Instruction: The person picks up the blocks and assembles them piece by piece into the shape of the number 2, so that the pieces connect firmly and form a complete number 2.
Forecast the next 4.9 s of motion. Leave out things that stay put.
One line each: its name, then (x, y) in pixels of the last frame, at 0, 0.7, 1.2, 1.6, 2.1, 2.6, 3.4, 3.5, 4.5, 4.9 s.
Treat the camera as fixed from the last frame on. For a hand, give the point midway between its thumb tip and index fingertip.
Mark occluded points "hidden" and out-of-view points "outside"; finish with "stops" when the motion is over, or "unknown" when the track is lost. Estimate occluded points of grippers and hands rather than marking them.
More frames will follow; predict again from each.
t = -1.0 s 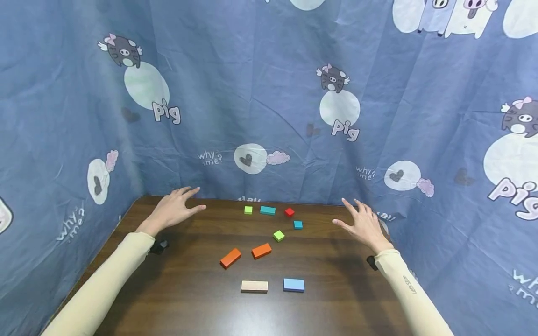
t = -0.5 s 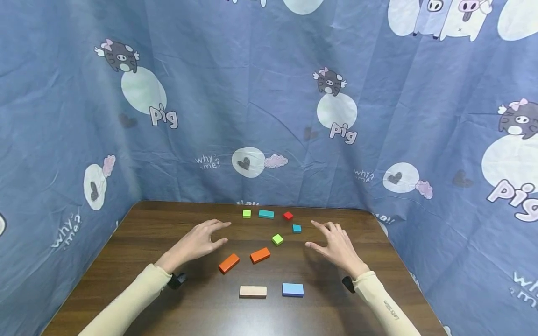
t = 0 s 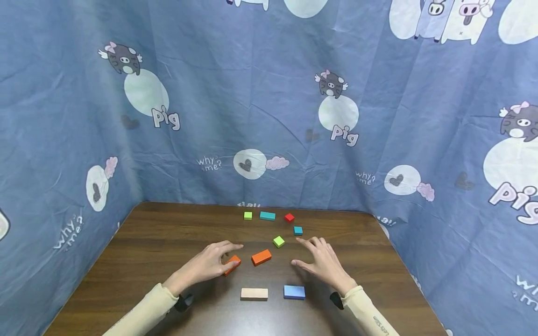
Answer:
long natural wood block: (255, 294) (255, 294) (255, 293) (255, 293) (257, 291) (263, 283) (267, 277) stops
left hand: (233, 254) (239, 280) (240, 288) (240, 293) (243, 290) (248, 281) (253, 274) stops
right hand: (286, 250) (261, 277) (257, 287) (258, 291) (260, 290) (265, 283) (269, 276) stops

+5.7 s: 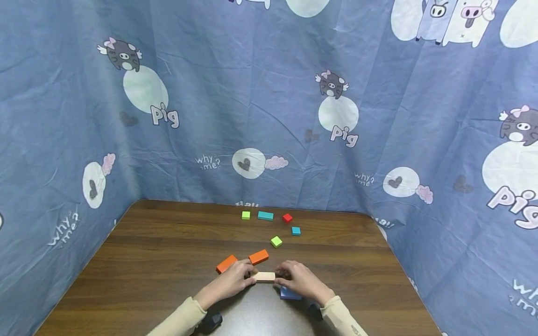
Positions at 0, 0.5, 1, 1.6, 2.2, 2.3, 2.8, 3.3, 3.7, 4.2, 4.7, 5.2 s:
blue rectangular block: (291, 293) (291, 293) (291, 292) (291, 292) (293, 290) (295, 290) (298, 286) (299, 282) (299, 279) (295, 277) (290, 276) (286, 276)
right hand: (267, 275) (276, 279) (279, 288) (281, 289) (283, 288) (285, 287) (288, 284) (289, 280) (288, 278) (285, 275) (279, 274) (276, 274)

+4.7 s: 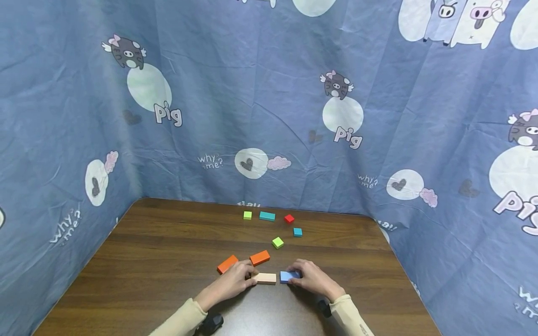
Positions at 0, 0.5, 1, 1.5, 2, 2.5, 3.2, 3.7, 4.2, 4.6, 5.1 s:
left hand: (251, 276) (251, 276) (251, 277) (251, 277) (251, 277) (251, 277) (251, 277) (251, 277) (229, 260) (220, 264) (222, 266)
right hand: (280, 275) (277, 275) (275, 276) (275, 275) (272, 275) (266, 276) stops

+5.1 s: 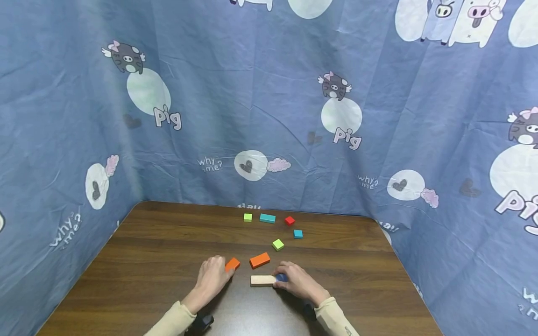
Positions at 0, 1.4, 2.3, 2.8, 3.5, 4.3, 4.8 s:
orange rectangular block: (230, 267) (241, 264) (251, 262) stops
left hand: (222, 269) (236, 265) (246, 264) stops

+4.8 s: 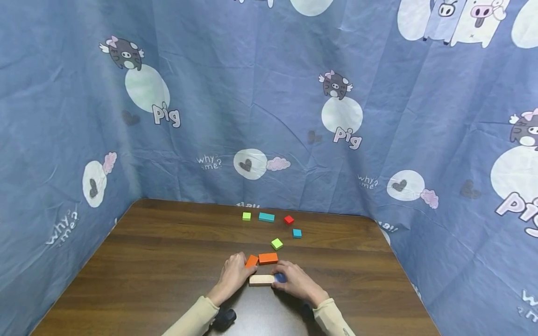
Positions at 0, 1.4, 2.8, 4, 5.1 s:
right hand: (264, 278) (265, 266) (267, 253) (264, 255) (264, 248)

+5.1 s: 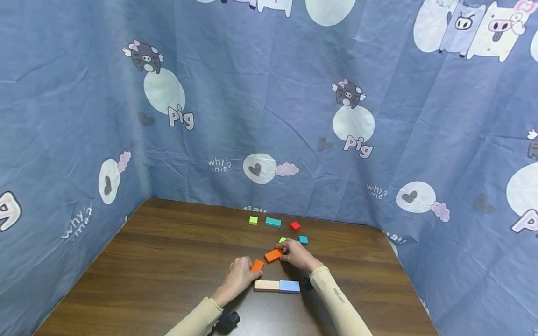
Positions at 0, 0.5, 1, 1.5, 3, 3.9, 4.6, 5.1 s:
right hand: (270, 252) (268, 250) (265, 249) (261, 249) (258, 251) (259, 249) (263, 249) (272, 245)

